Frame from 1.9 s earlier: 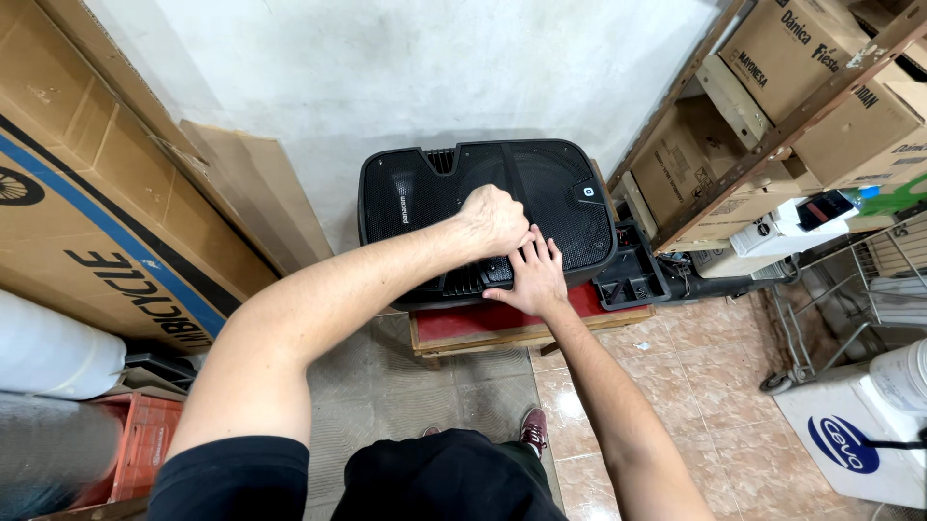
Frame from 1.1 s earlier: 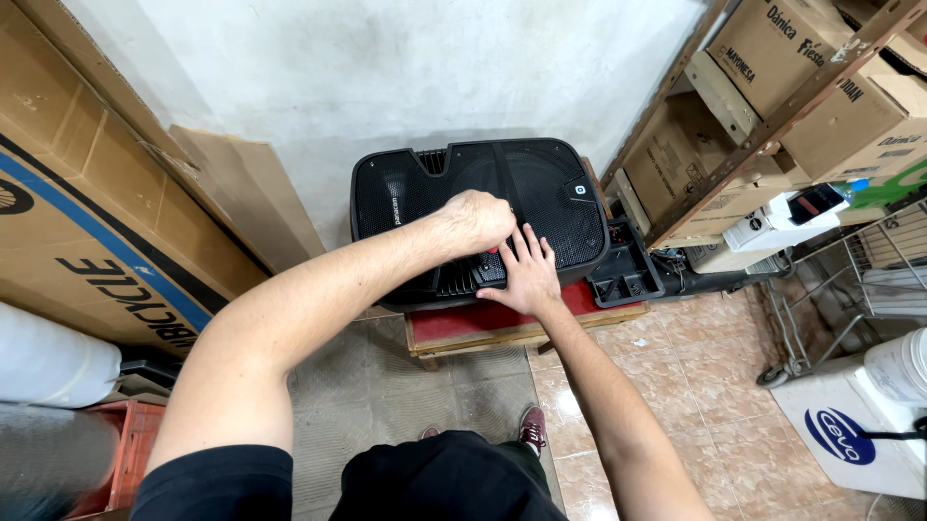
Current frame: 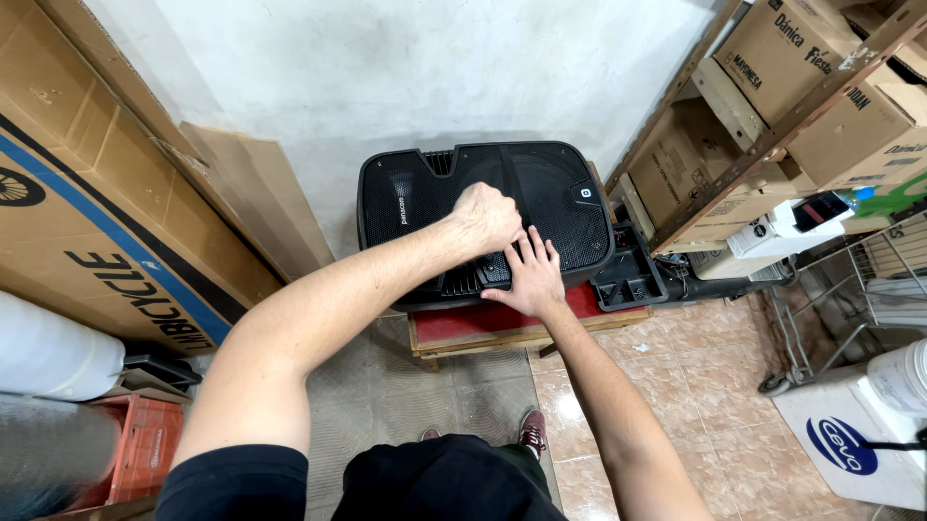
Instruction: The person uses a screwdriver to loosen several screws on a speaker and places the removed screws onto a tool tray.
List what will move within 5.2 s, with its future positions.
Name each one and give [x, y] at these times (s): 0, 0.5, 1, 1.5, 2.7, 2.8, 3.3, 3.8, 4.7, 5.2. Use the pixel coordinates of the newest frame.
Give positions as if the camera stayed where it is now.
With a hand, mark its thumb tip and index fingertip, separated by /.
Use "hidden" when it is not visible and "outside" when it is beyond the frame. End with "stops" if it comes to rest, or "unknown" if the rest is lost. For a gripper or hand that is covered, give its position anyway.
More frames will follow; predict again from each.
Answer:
red and blue screwdriver: [501, 247] [500, 247] [500, 247] [500, 248] [498, 245] [498, 246] [500, 247] [501, 249] [501, 205] [507, 200]
left hand: [517, 230]/[500, 232] [501, 241]/[496, 241] [520, 228]/[494, 227] [511, 239]/[501, 240] [515, 237]/[496, 232] [529, 232]/[497, 228] [506, 241]/[504, 235] [520, 233]/[494, 231] [509, 221]/[490, 201] [508, 203]/[495, 191]
right hand: [479, 297]/[503, 242] [478, 295]/[503, 241] [478, 296]/[502, 239] [479, 295]/[504, 241] [480, 297]/[505, 243] [480, 296]/[503, 242] [479, 296]/[503, 240] [479, 288]/[500, 240] [489, 269]/[489, 266] [487, 270]/[487, 269]

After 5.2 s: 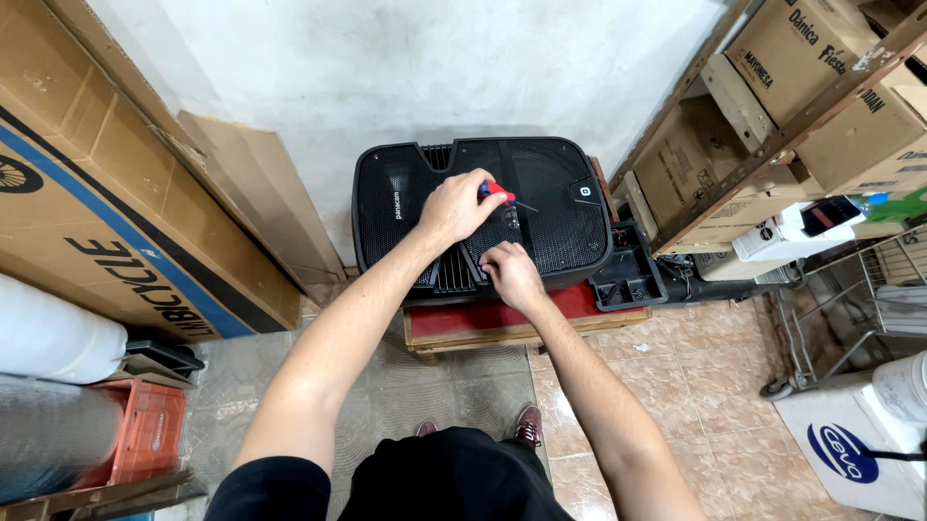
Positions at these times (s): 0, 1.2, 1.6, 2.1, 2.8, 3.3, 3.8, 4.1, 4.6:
red and blue screwdriver: [503, 195] [551, 212] [543, 212] [549, 206] [439, 198] [391, 222] [390, 226] [388, 228] [375, 240]
small dark screw: [485, 266] [615, 296] hidden hidden hidden hidden hidden hidden hidden
left hand: [503, 199]/[491, 186] [550, 228]/[534, 218] [544, 228]/[528, 218] [545, 220]/[529, 211] [394, 219]/[396, 210] [396, 290]/[388, 257] [397, 287]/[392, 258] [396, 287]/[392, 258] [407, 280]/[392, 261]
right hand: [483, 267]/[483, 265] [614, 288]/[611, 291] [613, 267]/[608, 269] [608, 207]/[607, 195] [439, 206]/[445, 166] [386, 232]/[388, 198] [384, 235]/[385, 203] [385, 242]/[393, 223] [372, 251]/[381, 241]

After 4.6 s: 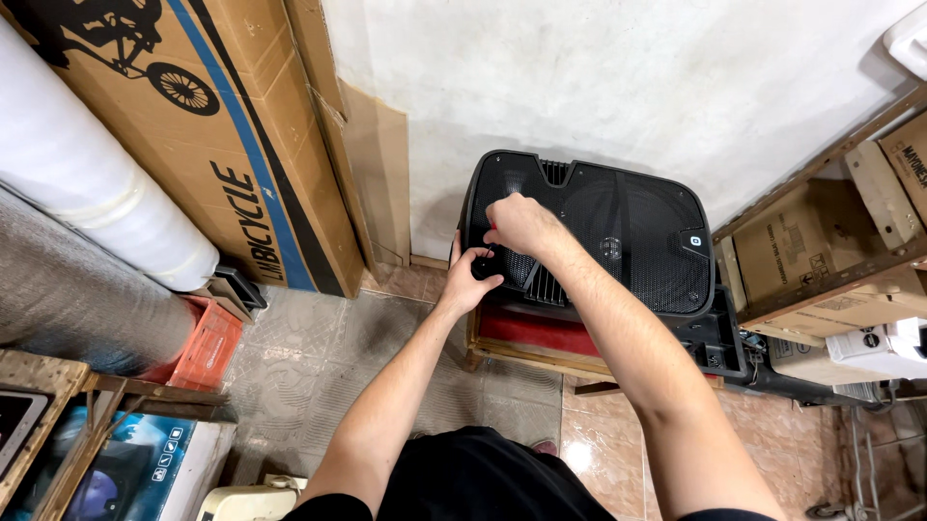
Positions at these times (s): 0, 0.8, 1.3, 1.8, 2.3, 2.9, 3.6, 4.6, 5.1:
left hand: [503, 278]/[492, 257] [501, 276]/[495, 257] [502, 275]/[496, 254] [500, 275]/[496, 256] [501, 275]/[496, 255] [500, 277]/[496, 257] [500, 272]/[493, 253] [485, 253]/[488, 252] [497, 261]/[493, 255]
right hand: [486, 241]/[497, 234] [487, 243]/[493, 232] [479, 234]/[509, 240] [486, 254]/[494, 238] [498, 245]/[493, 236] [496, 242]/[503, 232] [492, 240]/[496, 229] [468, 234]/[474, 212] [481, 236]/[493, 203]

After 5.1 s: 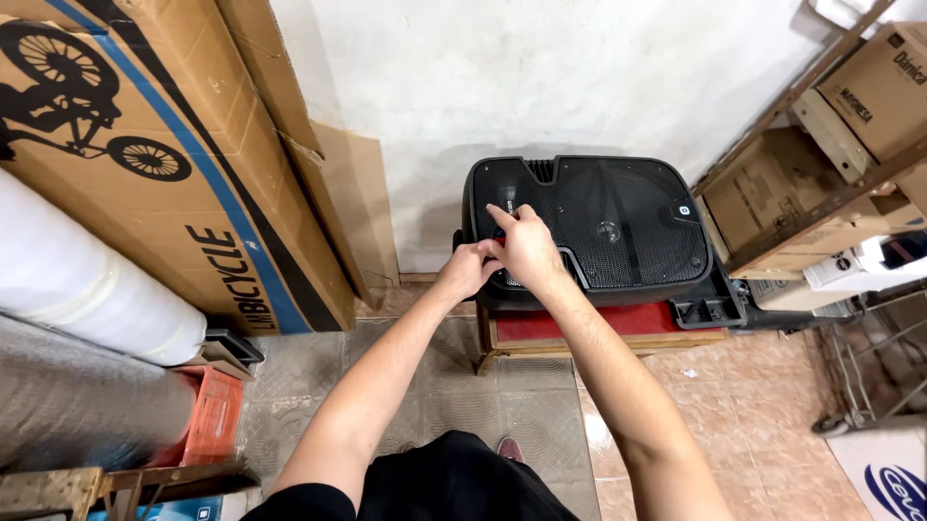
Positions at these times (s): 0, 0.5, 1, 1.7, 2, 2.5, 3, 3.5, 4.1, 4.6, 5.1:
right hand: [487, 245]/[492, 211] [482, 234]/[490, 219] [491, 245]/[476, 220] [503, 247]/[493, 251] [478, 224]/[507, 230] [504, 245]/[492, 250] [490, 239]/[503, 239] [488, 238]/[510, 236] [493, 258]/[498, 224] [514, 239]/[496, 237] [496, 242]/[501, 215]

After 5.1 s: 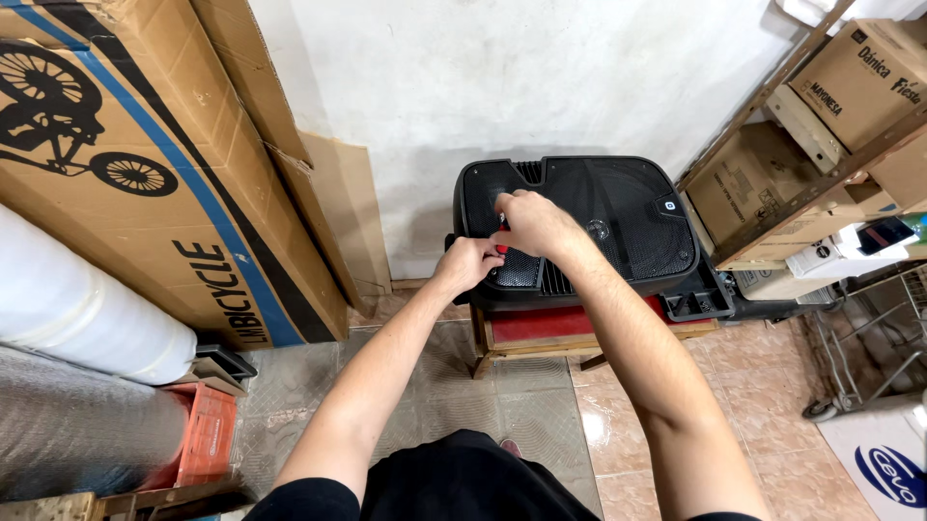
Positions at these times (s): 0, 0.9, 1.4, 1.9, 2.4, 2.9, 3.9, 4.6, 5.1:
red and blue screwdriver: [503, 240] [503, 248] [526, 244] [568, 255] [599, 286] [675, 304] [768, 314] [772, 296] [757, 272]
small dark screw: hidden hidden hidden [513, 234] [537, 214] [619, 227] hidden hidden hidden
left hand: [505, 266]/[499, 259] [505, 276]/[497, 269] [519, 273]/[502, 267] [514, 235]/[512, 254] [537, 209]/[542, 225] [618, 222]/[624, 237] [681, 277]/[682, 279] [727, 267]/[720, 272] [714, 271]/[716, 272]
right hand: [498, 240]/[501, 214] [493, 241]/[512, 219] [541, 245]/[528, 240] [586, 262]/[582, 255] [598, 296]/[600, 282] [678, 312]/[682, 302] [773, 321]/[775, 319] [778, 303]/[780, 300] [766, 273]/[784, 261]

